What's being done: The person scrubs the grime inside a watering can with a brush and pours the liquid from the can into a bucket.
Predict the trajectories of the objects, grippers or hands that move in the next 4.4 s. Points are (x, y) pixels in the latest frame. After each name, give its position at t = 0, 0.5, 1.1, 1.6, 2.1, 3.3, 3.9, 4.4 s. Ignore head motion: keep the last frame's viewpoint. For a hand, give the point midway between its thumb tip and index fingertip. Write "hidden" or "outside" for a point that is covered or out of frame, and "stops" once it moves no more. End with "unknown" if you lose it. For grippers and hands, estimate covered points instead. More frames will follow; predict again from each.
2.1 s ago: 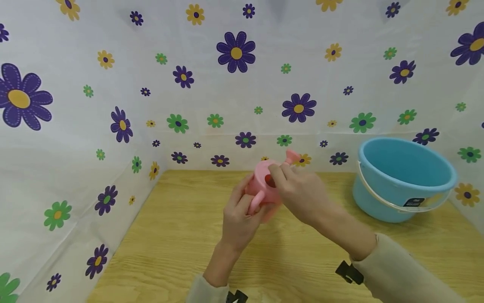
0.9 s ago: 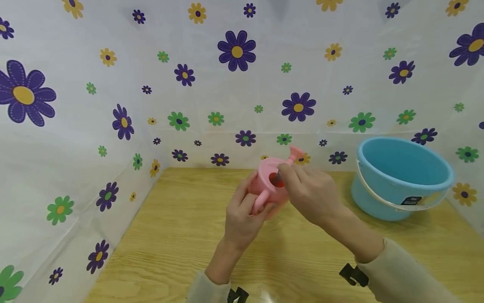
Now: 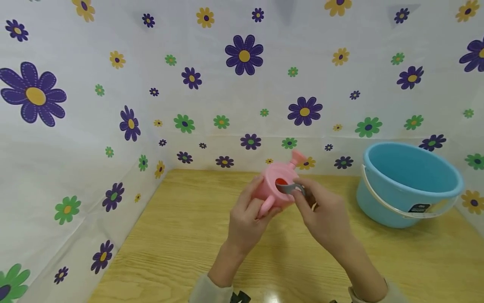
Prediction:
pink watering can: (278, 189) (277, 189) (281, 191) (284, 193) (288, 195) (284, 193) stops
blue scrub brush: (287, 189) (287, 193) (291, 193) (298, 191) (299, 193) (294, 193) (299, 188) (296, 194)
left hand: (265, 204) (264, 204) (267, 207) (268, 209) (272, 211) (270, 209) stops
right hand: (282, 186) (283, 194) (294, 188) (306, 180) (306, 183) (297, 187) (304, 184) (299, 193)

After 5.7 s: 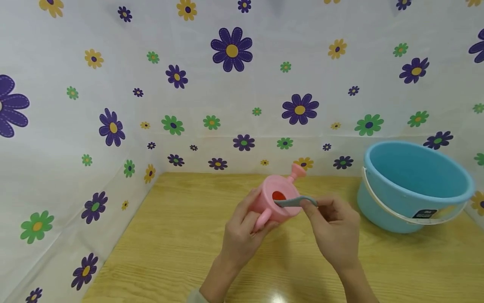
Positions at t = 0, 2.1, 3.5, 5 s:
pink watering can: (277, 200) (276, 205) (269, 201) (266, 199)
blue scrub brush: (290, 203) (279, 183) (278, 200) (267, 188)
left hand: (260, 218) (257, 218) (254, 213) (252, 211)
right hand: (293, 201) (266, 173) (273, 200) (264, 183)

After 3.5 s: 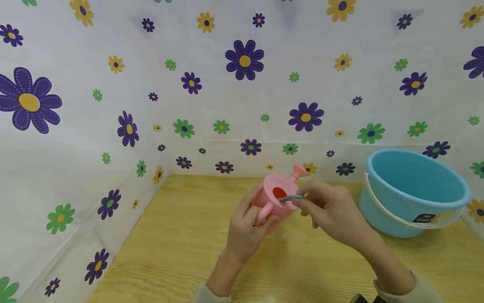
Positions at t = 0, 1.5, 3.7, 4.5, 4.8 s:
blue scrub brush: (288, 199) (278, 187) (289, 188) (304, 177) (303, 177)
right hand: (283, 198) (275, 182) (290, 184) (309, 159) (310, 163)

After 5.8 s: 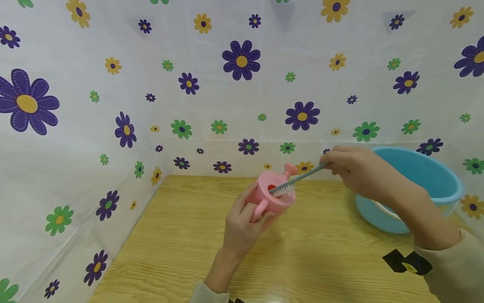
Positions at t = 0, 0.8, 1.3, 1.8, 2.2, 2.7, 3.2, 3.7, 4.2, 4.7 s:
blue scrub brush: (302, 177) (304, 183) (303, 194) (303, 197) (321, 188) (329, 197) (329, 202) (328, 205) stops
right hand: (312, 168) (322, 180) (311, 201) (304, 214) (311, 205) (316, 207) (316, 212) (313, 214) (316, 218) (317, 220)

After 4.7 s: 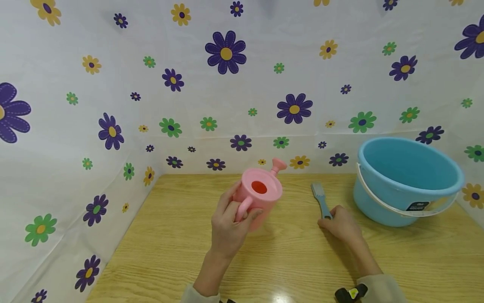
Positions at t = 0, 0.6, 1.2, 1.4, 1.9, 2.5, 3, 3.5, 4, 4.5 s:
pink watering can: (258, 197) (257, 197) (259, 199) (261, 196) (264, 197) (284, 186) (303, 172) (323, 162) (332, 160) (339, 154)
blue scrub brush: (322, 202) (321, 202) (324, 201) (325, 200) (330, 201) (343, 209) stops
left hand: (246, 206) (245, 206) (245, 199) (247, 198) (250, 206) (271, 191) (287, 178) (304, 173) (312, 171) (318, 165)
right hand: (312, 216) (314, 209) (308, 211) (303, 214) (309, 216) (361, 214) (444, 161) (436, 153) (432, 158) (431, 160)

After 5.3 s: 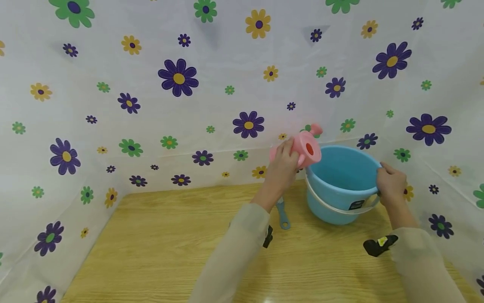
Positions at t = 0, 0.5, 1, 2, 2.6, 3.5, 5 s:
pink watering can: (299, 151) (302, 148) (305, 145) (309, 145) (312, 145) (317, 146) (318, 147)
left hand: (286, 159) (295, 153) (299, 152) (302, 151) (306, 153) (311, 155) (309, 157)

